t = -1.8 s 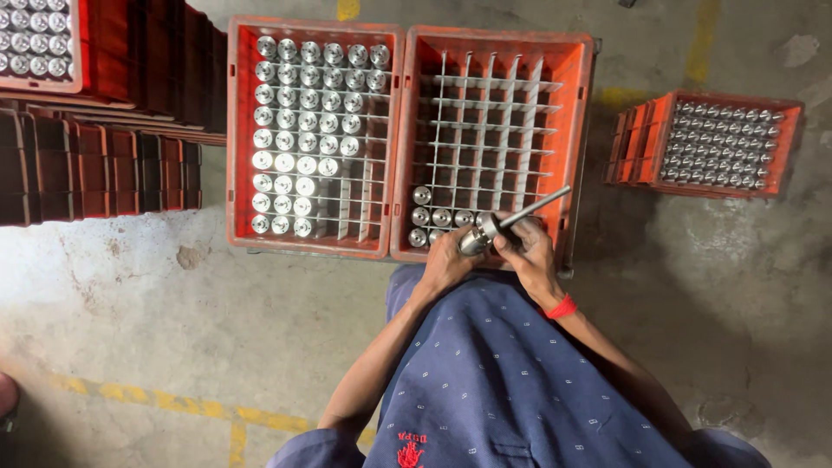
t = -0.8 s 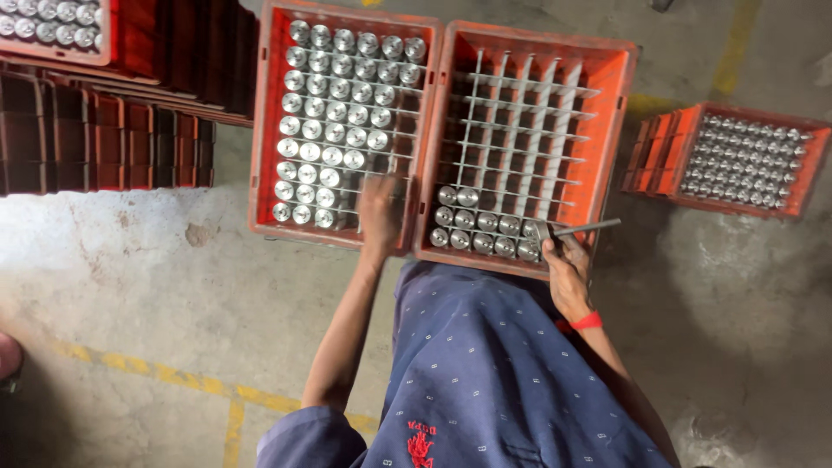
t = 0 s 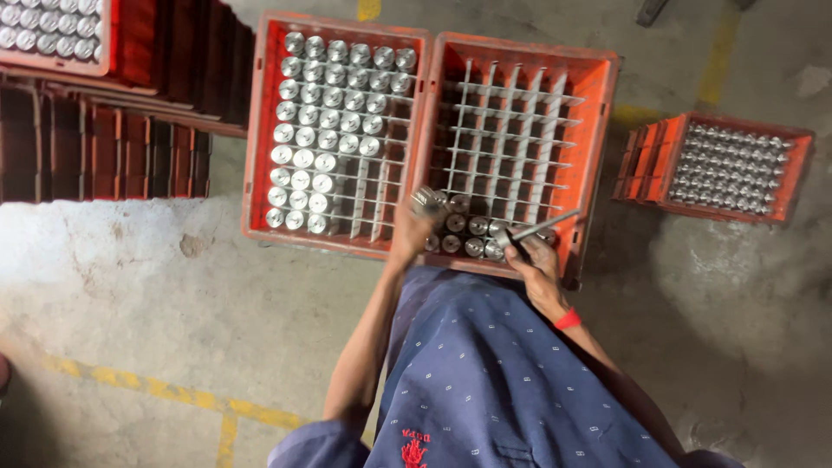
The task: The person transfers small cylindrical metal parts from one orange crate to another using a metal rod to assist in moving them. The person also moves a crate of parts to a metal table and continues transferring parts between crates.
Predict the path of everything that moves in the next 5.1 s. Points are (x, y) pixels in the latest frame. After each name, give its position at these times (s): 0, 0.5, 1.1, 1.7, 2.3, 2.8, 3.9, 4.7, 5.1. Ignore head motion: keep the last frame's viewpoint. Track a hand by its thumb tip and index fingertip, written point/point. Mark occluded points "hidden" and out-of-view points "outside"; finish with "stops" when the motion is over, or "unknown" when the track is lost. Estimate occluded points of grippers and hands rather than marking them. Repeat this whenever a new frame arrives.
metal rod tool with round pronged head: (530, 230) (535, 236) (569, 228) (554, 238) (530, 218) (569, 217) (542, 226) (533, 231) (598, 213)
small silver metal cylinder: (425, 202) (497, 259) (478, 205) stops
small silver metal cylinder: (369, 147) (369, 147) (369, 147) (370, 146) (484, 242) (496, 236) (501, 205) stops
small silver metal cylinder: (348, 143) (348, 143) (348, 143) (348, 143) (348, 143) (348, 143) (337, 140) (490, 251) (513, 214)
left hand: (446, 208)/(438, 201) (502, 278)/(499, 257) (454, 219)/(469, 199) (386, 154)/(365, 131) (486, 254)/(479, 233) (502, 255)/(493, 226) (365, 142)/(344, 122) (499, 267)/(494, 248) (500, 236)/(508, 203)
right hand: (507, 250)/(509, 229) (510, 267)/(510, 238) (542, 242)/(544, 230) (527, 252)/(530, 232) (503, 242)/(506, 216) (543, 233)/(543, 215) (515, 243)/(517, 225) (505, 256)/(507, 226) (564, 228)/(565, 211)

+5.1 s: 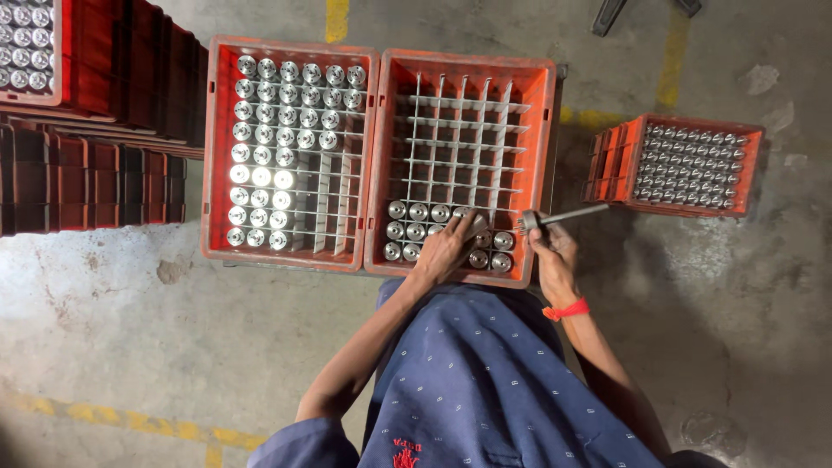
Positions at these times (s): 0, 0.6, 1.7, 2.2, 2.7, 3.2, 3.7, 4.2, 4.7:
metal rod tool with round pronged head: (559, 217) (533, 233) (487, 237) (583, 212) (560, 239) (529, 243) (484, 217) (483, 222) (538, 212)
small silver metal cylinder: (328, 139) (328, 138) (448, 260) (498, 223) (505, 219) stops
small silver metal cylinder: (307, 138) (307, 138) (307, 138) (307, 138) (307, 138) (295, 146) (427, 239) (450, 250) (397, 190)
left hand: (469, 245)/(474, 212) (353, 144)/(337, 128) (462, 276)/(457, 253) (491, 250)/(494, 213) (369, 181)/(363, 158) (322, 151)/(296, 135) (437, 247)/(428, 232) (462, 264)/(448, 242) (393, 216)/(407, 183)
right hand: (528, 233)/(528, 217) (506, 248)/(508, 232) (463, 264)/(465, 236) (548, 227)/(555, 207) (530, 254)/(535, 236) (500, 257)/(505, 238) (457, 243)/(461, 219) (464, 252)/(463, 226) (510, 224)/(512, 211)

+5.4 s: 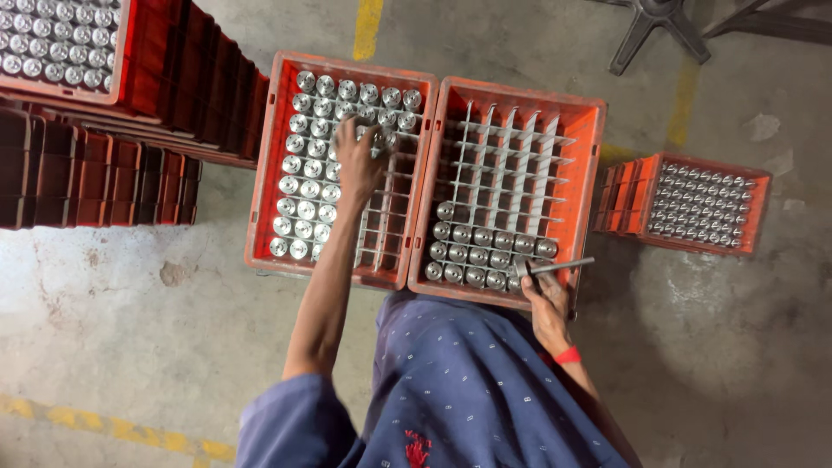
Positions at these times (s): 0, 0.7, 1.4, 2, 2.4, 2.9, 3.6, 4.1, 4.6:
metal rod tool with round pronged head: (550, 268) (521, 250) (569, 240) (556, 266) (546, 270) (515, 251) (576, 239) (566, 258) (539, 252)
small silver metal cylinder: (378, 140) (474, 273) (462, 216) stops
small silver metal cylinder: (361, 136) (361, 136) (361, 136) (359, 136) (356, 150) (472, 276) (491, 245) (482, 215) (482, 215)
left hand: (402, 144)/(380, 122) (482, 286)/(474, 265) (445, 238)/(458, 206) (379, 142)/(357, 116) (381, 161)/(356, 137) (478, 289)/(472, 268) (494, 262)/(484, 232) (417, 239)/(418, 228) (335, 240)/(309, 227)
right hand: (522, 279)/(527, 260) (494, 275)/(496, 250) (538, 254)/(539, 239) (527, 276)/(531, 259) (516, 280)/(521, 260) (490, 277)/(491, 250) (547, 256)/(549, 237) (537, 271)/(542, 255) (515, 271)/(516, 250)

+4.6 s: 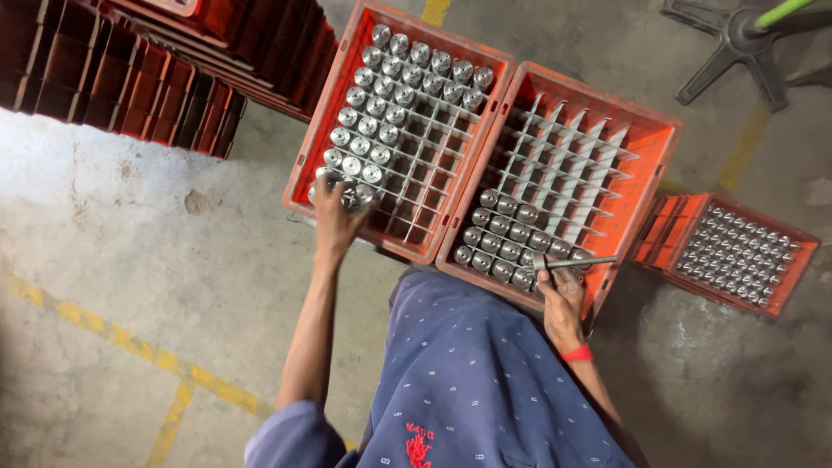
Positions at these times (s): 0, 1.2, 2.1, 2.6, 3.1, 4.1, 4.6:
metal rod tool with round pronged head: (569, 264) (634, 274) (575, 262) (554, 251) (570, 274) (607, 279) (570, 264)
small silver metal cylinder: (360, 194) (542, 226) stops
small silver metal cylinder: (356, 212) (356, 212) (348, 213) (472, 223) (533, 290) (565, 230) (565, 230)
small silver metal cylinder: (345, 185) (345, 185) (345, 185) (345, 185) (345, 185) (333, 182) (326, 180)
left hand: (371, 205)/(349, 186) (516, 247)/(540, 221) (365, 218)/(342, 214) (475, 235)/(472, 220) (536, 309)/(529, 289) (364, 202)/(361, 175) (346, 196)/(326, 175)
right hand: (540, 277)/(546, 257) (596, 279)/(604, 262) (543, 277)/(552, 257) (524, 268)/(530, 246) (543, 294)/(547, 269) (575, 285)/(581, 272) (540, 279)/(547, 259)

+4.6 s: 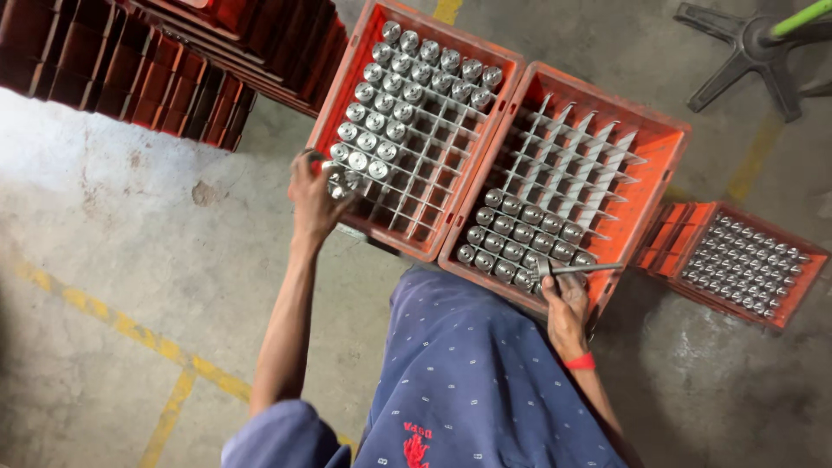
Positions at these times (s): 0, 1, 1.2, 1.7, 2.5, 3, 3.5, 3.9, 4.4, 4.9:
metal rod tool with round pronged head: (575, 269) (599, 288) (658, 300) (624, 302) (565, 270) (569, 286) (632, 280) (599, 284) (574, 269) (554, 247)
small silver metal cylinder: (333, 175) (548, 293) (581, 249) (590, 243) (590, 243) (590, 243) (590, 243) (590, 243) (590, 243) hidden
small silver metal cylinder: (339, 199) (339, 199) (339, 199) (339, 199) (400, 187) (525, 290) (499, 181) stops
small silver metal cylinder: (330, 171) (330, 171) (330, 171) (330, 171) (330, 171) (330, 171) (330, 171) (330, 171) (320, 169) (485, 245)
left hand: (352, 192)/(333, 171) (544, 312)/(535, 286) (551, 265)/(573, 239) (413, 215)/(417, 195) (421, 207)/(415, 203) (523, 308)/(523, 287) (477, 202)/(487, 172) (426, 201)/(437, 184) (332, 180)/(314, 164) (481, 250)/(478, 236)
right hand: (543, 283)/(551, 263) (571, 299)/(575, 280) (619, 297)/(628, 282) (587, 303)/(596, 287) (530, 284)/(537, 263) (537, 302)/(547, 273) (596, 282)/(601, 266) (568, 290)/(572, 276) (544, 283)/(551, 262) (522, 267)/(529, 245)

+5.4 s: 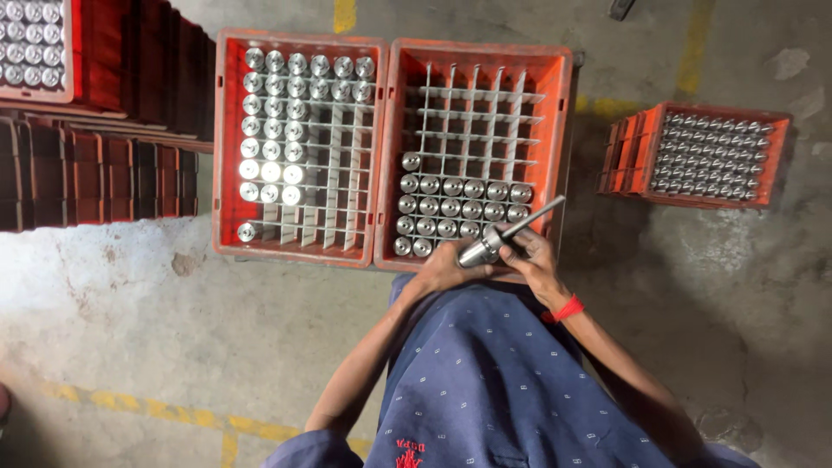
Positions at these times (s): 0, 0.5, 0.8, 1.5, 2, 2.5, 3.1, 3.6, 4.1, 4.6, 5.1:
metal rod tool with round pronged head: (520, 225) (557, 218) (553, 228) (500, 224) (533, 225) (592, 212) (558, 229) (515, 221) (497, 203) (519, 225) (583, 210)
small silver metal cylinder: (474, 254) (431, 159) stops
small silver metal cylinder: (247, 233) (247, 233) (247, 233) (268, 222) (481, 249) (474, 218) (452, 164) stops
small silver metal cylinder: (291, 195) (291, 195) (291, 195) (291, 195) (291, 195) (291, 195) (291, 195) (284, 208) (432, 232) (475, 253) (479, 165)
left hand: (488, 270)/(477, 248) (426, 183)/(440, 162) (321, 211)/(323, 193) (277, 228)/(281, 209) (495, 259)/(485, 241) (487, 227)/(464, 199) (386, 194)/(388, 178) (311, 207)/(291, 189) (445, 243)/(436, 219) (486, 272)/(481, 249) (463, 188)/(482, 163)
right hand: (502, 247)/(502, 225) (528, 235)/(530, 220) (522, 243)/(526, 226) (475, 244)/(476, 224) (500, 255)/(505, 221) (557, 236)/(557, 213) (527, 241)/(529, 226) (487, 242)/(491, 219) (464, 234)/(469, 207) (498, 255)/(497, 226) (548, 225)/(551, 208)

